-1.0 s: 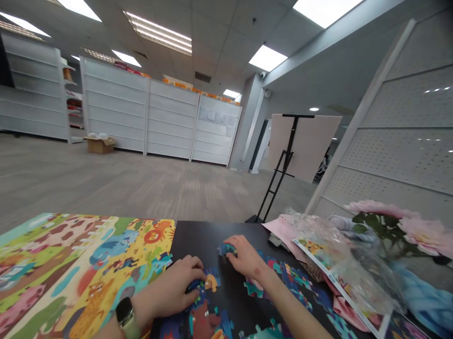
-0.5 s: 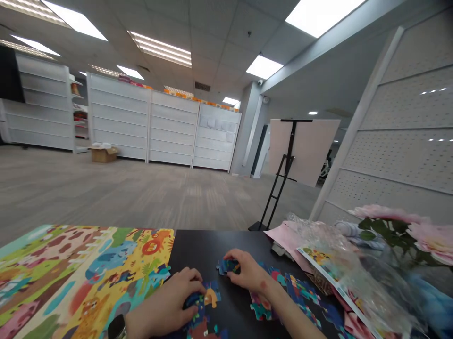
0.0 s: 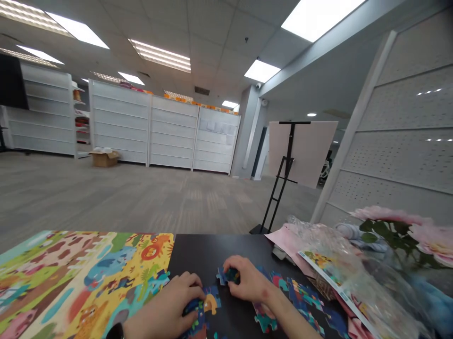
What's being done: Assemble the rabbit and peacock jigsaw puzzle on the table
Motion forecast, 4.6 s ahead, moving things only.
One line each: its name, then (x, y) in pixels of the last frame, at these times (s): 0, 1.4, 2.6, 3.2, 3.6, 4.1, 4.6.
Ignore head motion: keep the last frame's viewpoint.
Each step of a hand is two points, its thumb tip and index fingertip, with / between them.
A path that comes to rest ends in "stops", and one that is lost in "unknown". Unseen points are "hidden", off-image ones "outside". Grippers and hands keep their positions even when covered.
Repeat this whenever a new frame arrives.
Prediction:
pink peacock puzzle section: (265, 316) (272, 307) (278, 310) (280, 311) (275, 306) (277, 309) (277, 314)
left hand: (194, 317)/(208, 308) outside/(211, 295) outside/(253, 308) outside/(270, 301) outside/(272, 305) outside/(272, 306) outside/(278, 314)
right hand: (234, 285)/(224, 275) (284, 292)/(264, 277) outside/(283, 321) outside outside outside/(284, 320) (299, 333)/(285, 316)

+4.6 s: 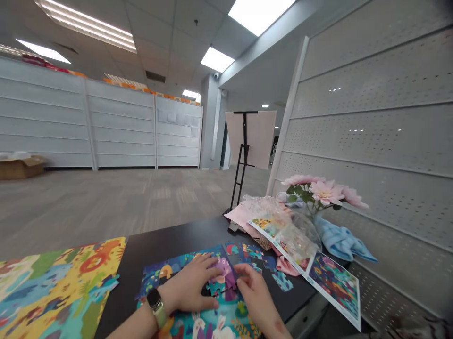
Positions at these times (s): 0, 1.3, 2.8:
rabbit and bear puzzle section: (207, 326) (200, 308) (194, 299)
pink peacock puzzle section: (222, 272) (218, 272) (215, 256)
left hand: (216, 316)/(226, 272) (178, 296)/(184, 263) outside
right hand: (240, 280)/(232, 272) (234, 297)/(223, 283) (218, 330)/(215, 306)

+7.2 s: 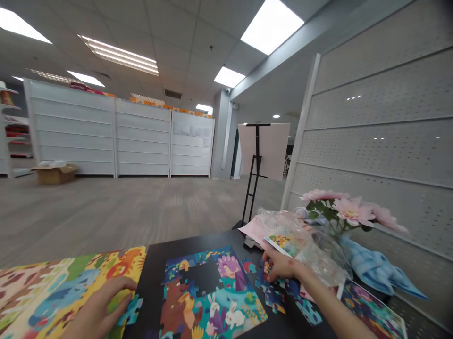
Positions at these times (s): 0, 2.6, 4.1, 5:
dark blue and orange puzzle cluster: (266, 269) hidden (209, 272) (203, 263)
left hand: (133, 298)/(134, 292) outside/(193, 335) (195, 335)/(204, 301) (196, 316)/(204, 292)

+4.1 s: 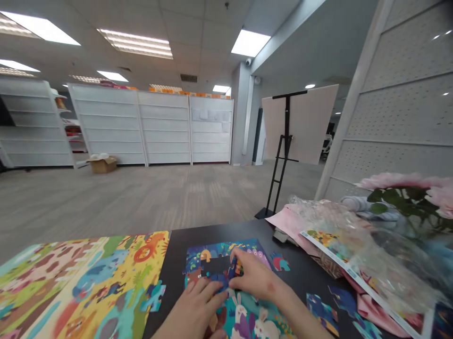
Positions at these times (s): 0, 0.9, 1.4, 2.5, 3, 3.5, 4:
dark blue and orange puzzle cluster: (234, 268) (226, 255) (225, 263) stops
left hand: (220, 335)/(229, 298) (221, 313)/(229, 288) (221, 306)/(224, 293) (227, 305)/(229, 279) (227, 306)/(230, 273) (231, 311)/(230, 273) (230, 313)/(231, 273)
right hand: (235, 284)/(234, 267) (230, 254)/(223, 248) (227, 260)/(220, 263) (234, 250)/(229, 253) (247, 269)/(236, 255) (244, 268)/(234, 256) (247, 263)/(230, 250)

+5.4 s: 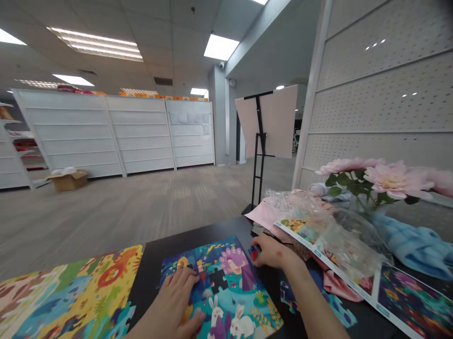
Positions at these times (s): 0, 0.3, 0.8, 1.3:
red and teal puzzle piece: (254, 252) (255, 250) (217, 268) (207, 300)
left hand: (205, 316)/(202, 281) (178, 275)/(186, 257) (161, 334)/(179, 276) (188, 315)/(199, 274)
right hand: (259, 263)/(252, 247) (258, 254)/(253, 240) (223, 260)/(216, 255) (235, 280)/(226, 259)

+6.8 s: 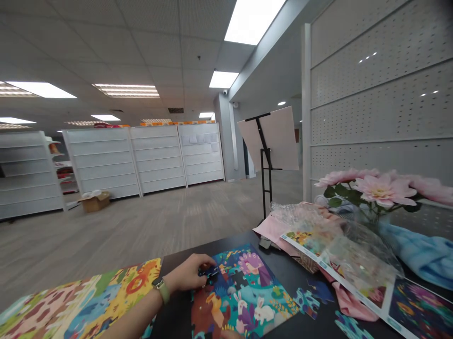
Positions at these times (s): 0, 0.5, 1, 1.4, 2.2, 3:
brown puzzle piece: hidden hidden hidden hidden (201, 277) (189, 285)
left hand: (202, 281)/(216, 268) (205, 288)/(220, 284) (221, 303)/(217, 278) (222, 314)/(224, 299) (194, 283)/(200, 283) (199, 287)/(201, 277)

